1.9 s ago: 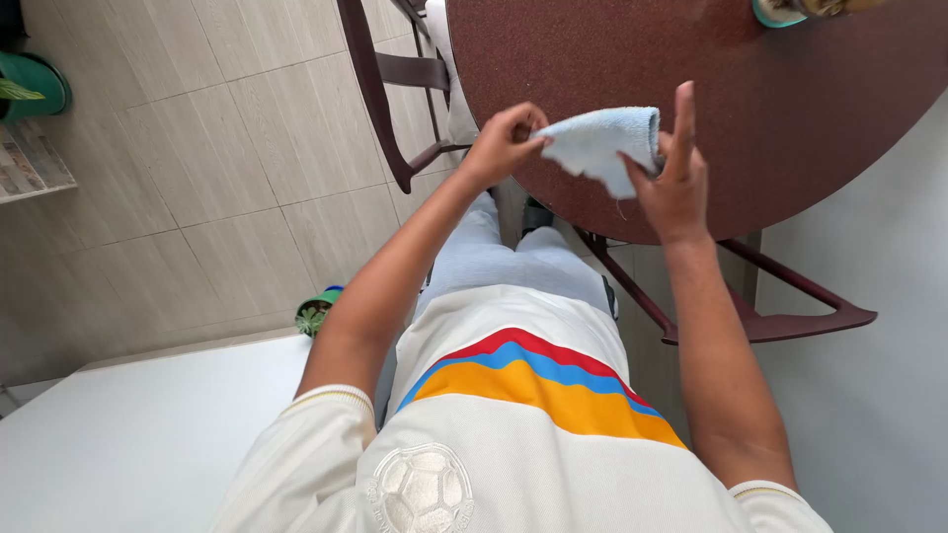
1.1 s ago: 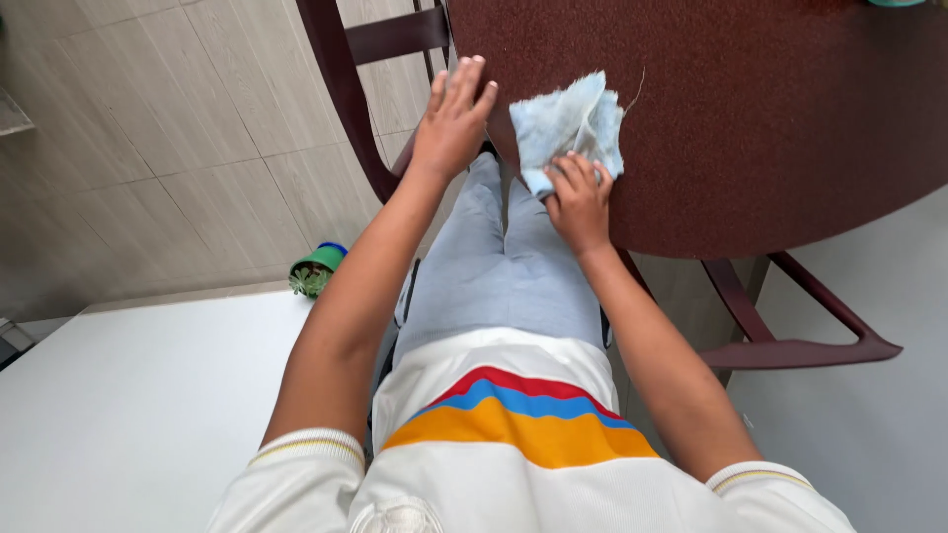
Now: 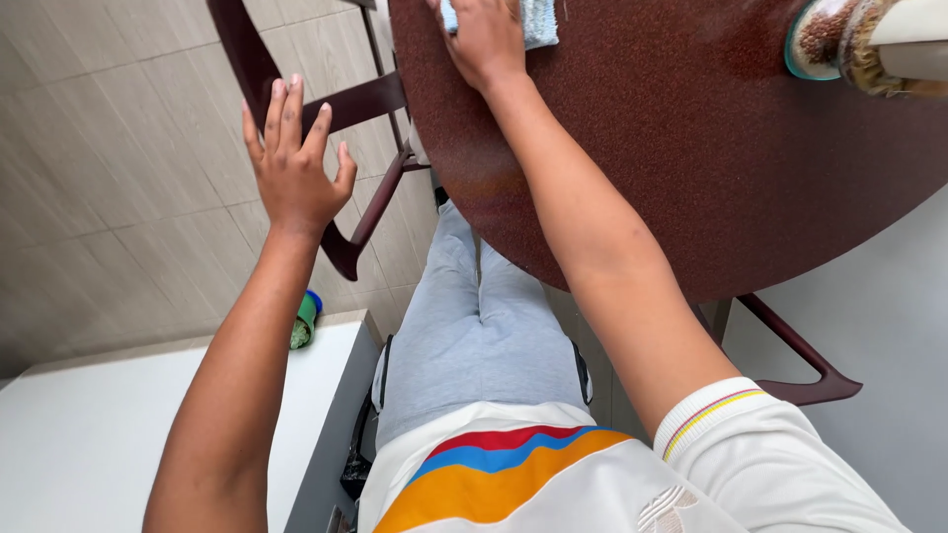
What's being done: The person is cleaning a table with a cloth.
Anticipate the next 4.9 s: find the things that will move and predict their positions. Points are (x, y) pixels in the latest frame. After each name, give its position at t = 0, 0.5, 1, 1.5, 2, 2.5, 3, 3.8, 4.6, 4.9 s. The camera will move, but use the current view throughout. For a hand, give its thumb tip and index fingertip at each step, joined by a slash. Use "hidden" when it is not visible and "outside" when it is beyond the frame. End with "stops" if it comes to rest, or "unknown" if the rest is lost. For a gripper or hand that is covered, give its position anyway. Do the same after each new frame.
light blue cloth: (504, 18) (534, 235) (453, 25) (458, 31) (515, 202) (528, 430) (552, 420) (520, 172) (611, 164) (672, 233)
left hand: (336, 149)/(328, 119) (333, 145)/(324, 120) (331, 147)/(322, 129) (329, 147)/(321, 131) (335, 143)/(325, 134) stops
right hand: (438, 8)/(449, 1) (532, 276)/(492, 249) (485, 43)/(422, 17) (493, 61)/(433, 21) (534, 202)/(526, 190) (775, 530)/(772, 521) (687, 518)/(723, 524) (525, 220)/(484, 185) (587, 193)/(603, 156) (630, 237)/(669, 216)

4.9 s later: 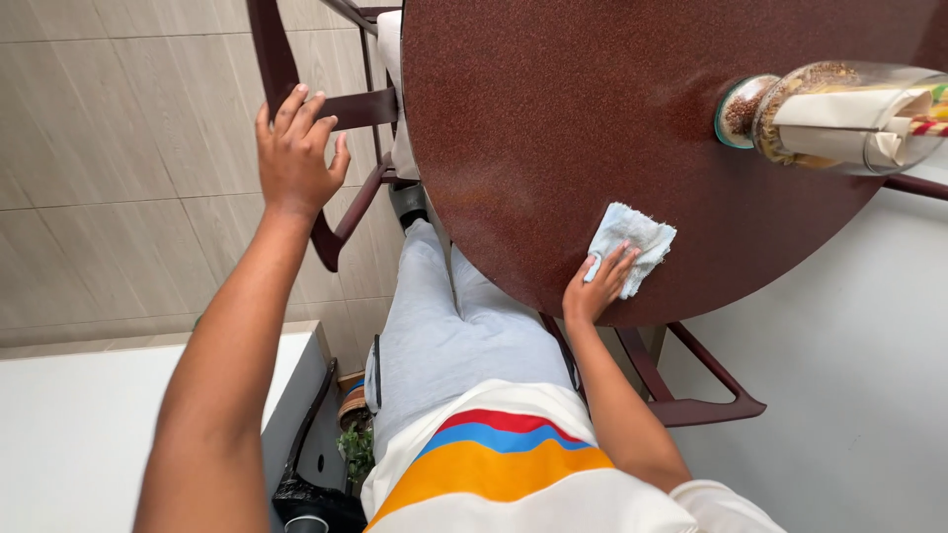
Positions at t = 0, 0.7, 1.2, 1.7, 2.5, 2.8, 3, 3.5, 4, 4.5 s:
light blue cloth: (630, 247) (500, 207) (488, 226) (486, 221) (468, 165) stops
left hand: (339, 135)/(329, 129) (339, 209)/(337, 155) (229, 379)/(206, 351) (132, 248)/(131, 226) outside outside outside outside outside outside
right hand: (591, 253)/(624, 238) (484, 215)/(491, 187) (471, 214)/(495, 199) (464, 195)/(506, 198) outside outside outside outside outside outside

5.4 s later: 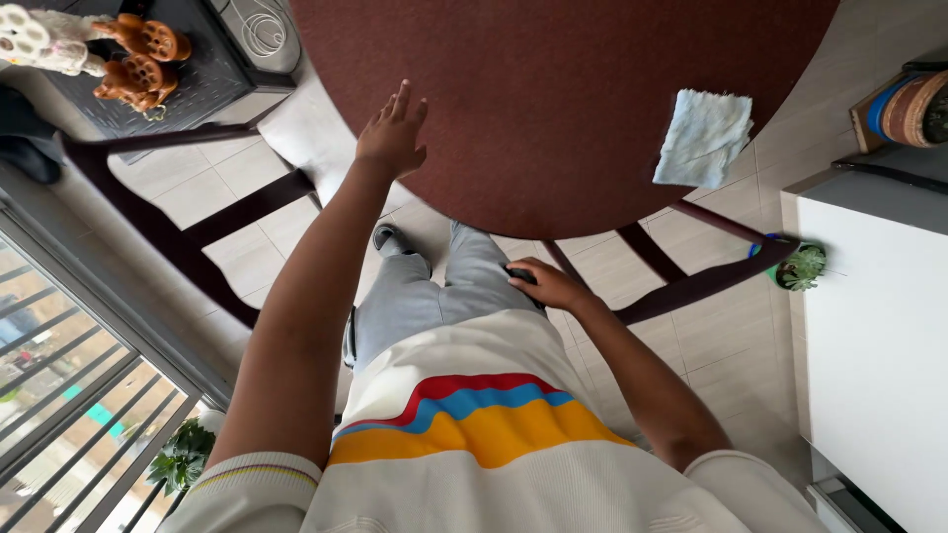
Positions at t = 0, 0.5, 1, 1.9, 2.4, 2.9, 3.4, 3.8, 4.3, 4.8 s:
light blue cloth: (704, 139) (704, 139) (703, 129) (523, 120) (495, 90) (509, 121) (525, 30) (426, 63) (543, 131) (510, 145)
black phone with white ring on case: (521, 274) (544, 273) (532, 326) (537, 304) hidden hidden hidden hidden hidden hidden
left hand: (425, 151)/(427, 99) (473, 138)/(466, 95) (641, 158)/(683, 147) (460, 147)/(489, 132) (460, 148)/(476, 102) (421, 152)/(432, 124) (404, 117)/(338, 61) (331, 83)/(304, 63) (304, 69)/(326, 86) (307, 73)/(339, 84)
right hand: (512, 279)/(510, 265) (531, 278)/(524, 267) (507, 310)/(503, 304) (528, 323)/(523, 301) (540, 251)/(539, 232) (455, 151)/(482, 112) (488, 21)/outside (414, 97)/(378, 62) (507, 153)/(542, 115) unknown

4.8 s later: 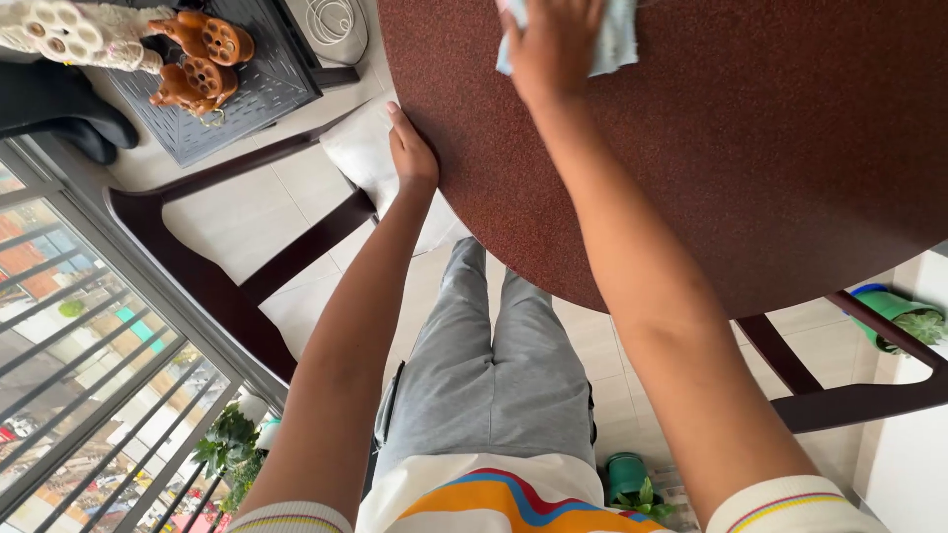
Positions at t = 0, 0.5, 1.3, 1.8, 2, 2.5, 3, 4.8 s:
light blue cloth: (636, 229) (593, 240) (619, 154) (641, 86) (569, 223) (495, 13) (631, 26) (468, 48)
left hand: (389, 106)/(420, 110) (389, 102)/(431, 128) (388, 100)/(422, 129) (388, 99)/(424, 129) (390, 102)/(425, 121) (392, 106)/(429, 135) stops

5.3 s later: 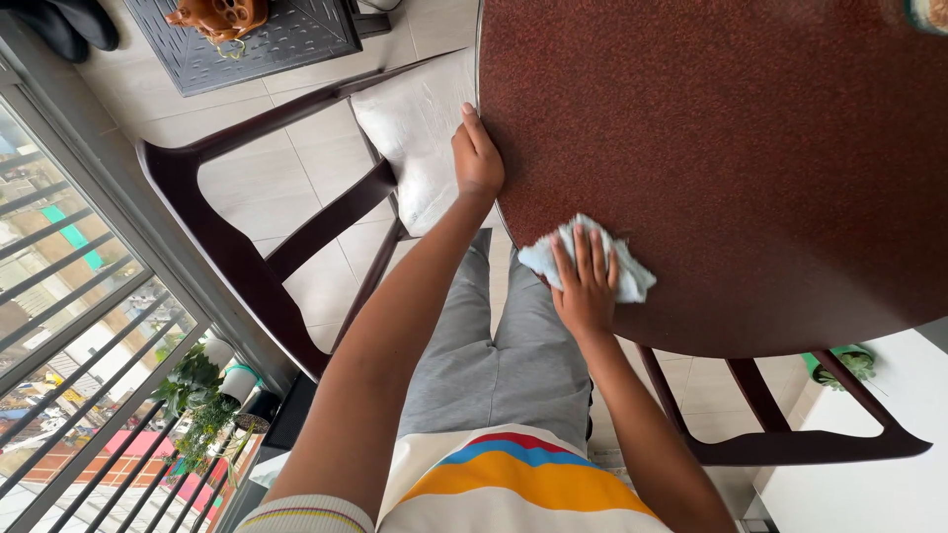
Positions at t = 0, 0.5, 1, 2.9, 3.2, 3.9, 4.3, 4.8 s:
light blue cloth: (587, 262) (673, 7) hidden hidden hidden (685, 199) (706, 74) hidden
left hand: (466, 105)/(490, 139) (468, 111)/(497, 145) (458, 100)/(487, 134) (484, 107)/(506, 148) (479, 106)/(492, 121) (472, 102)/(489, 125) (477, 103)/(500, 139) (494, 113)/(513, 144)
right hand: (553, 271)/(555, 235) (556, 1)/outside unknown

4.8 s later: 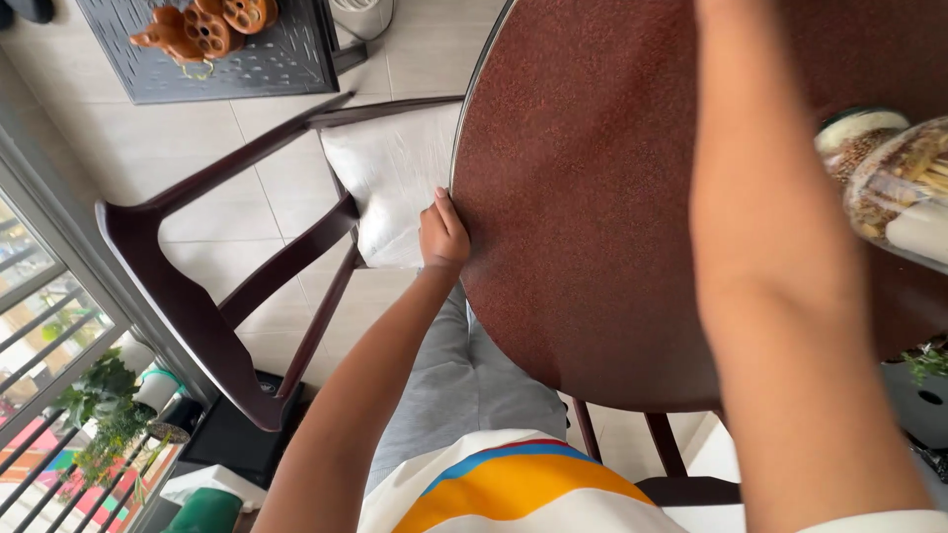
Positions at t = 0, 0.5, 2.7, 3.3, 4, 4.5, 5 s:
light blue cloth: hidden hidden (649, 46) (591, 348) (559, 252) (642, 46) hidden
left hand: (439, 191)/(456, 214) (427, 182)/(442, 196) (422, 189)/(437, 201) (413, 177)/(424, 184) (420, 182)/(438, 204) (424, 190)/(443, 208) (423, 190)/(443, 207)

